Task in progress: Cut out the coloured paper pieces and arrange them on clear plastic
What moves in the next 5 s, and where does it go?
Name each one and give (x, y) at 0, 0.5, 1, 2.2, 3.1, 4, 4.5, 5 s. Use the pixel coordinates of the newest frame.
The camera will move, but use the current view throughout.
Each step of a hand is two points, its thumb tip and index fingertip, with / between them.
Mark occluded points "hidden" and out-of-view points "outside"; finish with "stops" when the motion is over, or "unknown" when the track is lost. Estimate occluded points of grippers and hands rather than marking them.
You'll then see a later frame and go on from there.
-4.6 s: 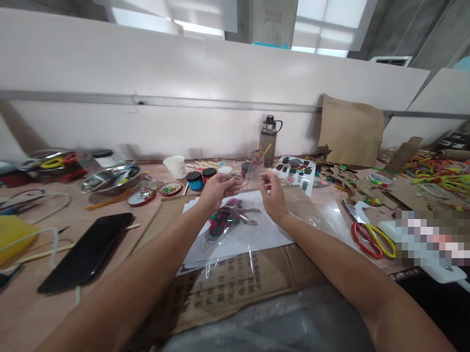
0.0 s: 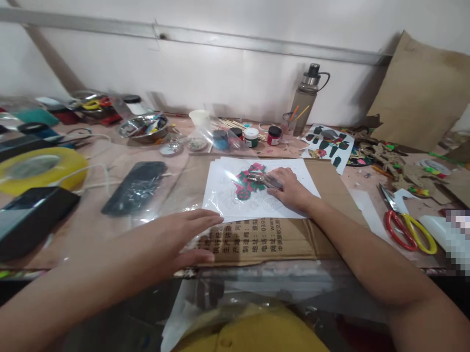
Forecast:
clear plastic sheet: (169, 184) (173, 192) (179, 194) (173, 189) (161, 193) (139, 203) (120, 223) (122, 272)
left hand: (212, 248)/(218, 215) (251, 208)/(249, 206) (254, 196)/(247, 200) (237, 190)/(231, 194) (239, 199)/(236, 194) (234, 230)/(235, 215) (228, 228)/(229, 210) outside/(283, 318)

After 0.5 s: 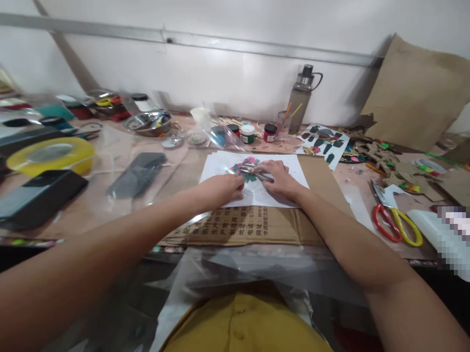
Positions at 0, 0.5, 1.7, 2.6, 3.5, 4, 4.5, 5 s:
clear plastic sheet: (167, 178) (171, 177) (167, 174) (156, 178) (135, 184) (117, 200) (113, 235) (135, 241)
left hand: (241, 198)/(240, 196) (243, 185)/(236, 189) (227, 179)/(222, 182) (228, 186)/(227, 183) (222, 216)/(225, 203) (216, 212)/(220, 198) (233, 311)/(252, 282) (156, 201)/(161, 197)

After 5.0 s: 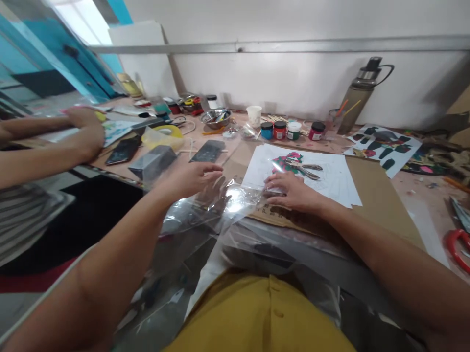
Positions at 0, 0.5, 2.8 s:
clear plastic sheet: (204, 200) (200, 202) (264, 162)
left hand: (220, 175)/(221, 174) (158, 183)/(157, 185) (239, 191)/(248, 180)
right hand: (267, 199)/(264, 195) (271, 191)/(266, 194) (268, 146)/(269, 152)

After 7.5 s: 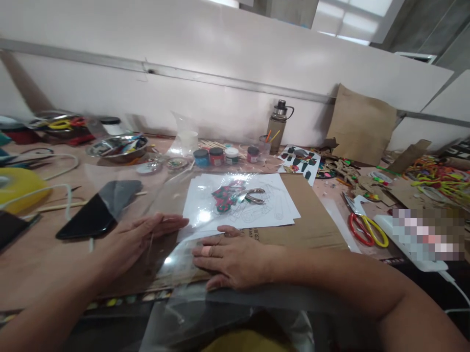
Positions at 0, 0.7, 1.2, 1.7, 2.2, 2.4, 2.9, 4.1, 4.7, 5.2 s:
clear plastic sheet: (202, 200) (187, 209) (176, 179) (185, 187) (191, 194) (193, 196) (195, 206) (184, 217) (189, 211) (187, 211)
small silver metal pliers: (251, 196) (251, 196) (244, 193) (246, 192) (262, 182) (268, 182) hidden (277, 192) stops
right hand: (202, 293)/(197, 269) (211, 288)/(198, 274) (248, 200)/(244, 186) (252, 200)/(246, 186) (265, 189)/(265, 175) (270, 187)/(271, 175) unknown

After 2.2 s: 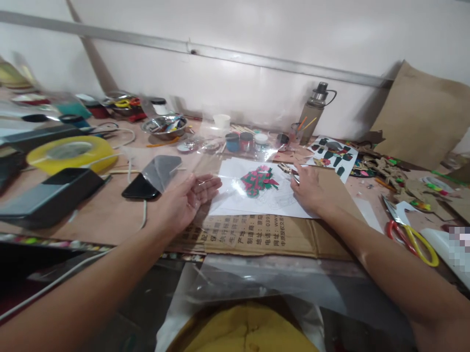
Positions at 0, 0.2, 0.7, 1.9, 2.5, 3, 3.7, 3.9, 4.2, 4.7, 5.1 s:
clear plastic sheet: (224, 174) (225, 177) (226, 186) (218, 194) (222, 190) (220, 190) (223, 196) stops
small silver metal pliers: (290, 172) (296, 173) hidden (308, 184) stops
left hand: (195, 176)/(213, 179) (196, 174)/(214, 179) (205, 180)/(221, 184) (220, 195)/(237, 199) (233, 219)/(245, 214) (233, 223)/(249, 218) (205, 188)/(232, 207) (208, 186)/(231, 204) (208, 188)/(229, 202) stops

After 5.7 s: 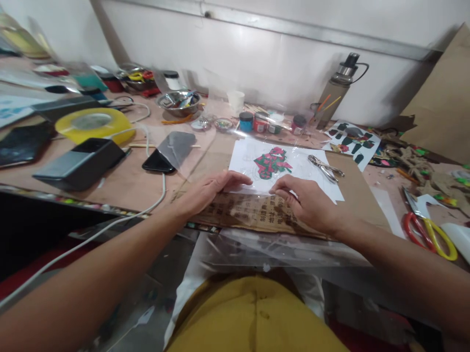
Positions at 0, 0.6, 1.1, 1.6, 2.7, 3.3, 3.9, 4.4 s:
clear plastic sheet: (238, 176) (240, 154) (225, 145) hidden (231, 163) (224, 170) stops
pink and green paper cutout: hidden hidden hidden (267, 169) (272, 171) (248, 208) (248, 201) (243, 202)
left hand: (233, 176)/(250, 184) (234, 167)/(240, 175) (215, 156)/(222, 161) unknown
right hand: (278, 191)/(276, 198) (313, 140)/(312, 129) (295, 162)/(292, 162) (265, 166)/(261, 164) (284, 178)/(272, 176) (259, 203)/(247, 207) (254, 202)/(249, 199) (258, 205)/(254, 208)

